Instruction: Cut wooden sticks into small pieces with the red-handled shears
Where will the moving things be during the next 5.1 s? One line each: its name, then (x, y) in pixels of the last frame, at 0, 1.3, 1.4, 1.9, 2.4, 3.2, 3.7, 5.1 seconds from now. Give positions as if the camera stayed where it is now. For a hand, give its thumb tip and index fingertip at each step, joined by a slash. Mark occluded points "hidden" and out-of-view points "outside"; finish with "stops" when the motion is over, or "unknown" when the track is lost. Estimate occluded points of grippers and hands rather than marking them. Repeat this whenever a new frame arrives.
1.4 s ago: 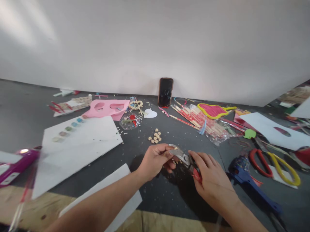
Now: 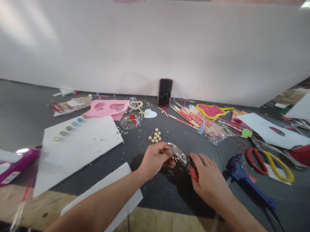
right hand: (195, 170)/(188, 156) (195, 168)/(187, 151) (195, 169)/(186, 152) (194, 168)/(187, 153) (197, 164)/(188, 147) (194, 169)/(186, 155) (194, 168)/(184, 150) (195, 170)/(185, 149)

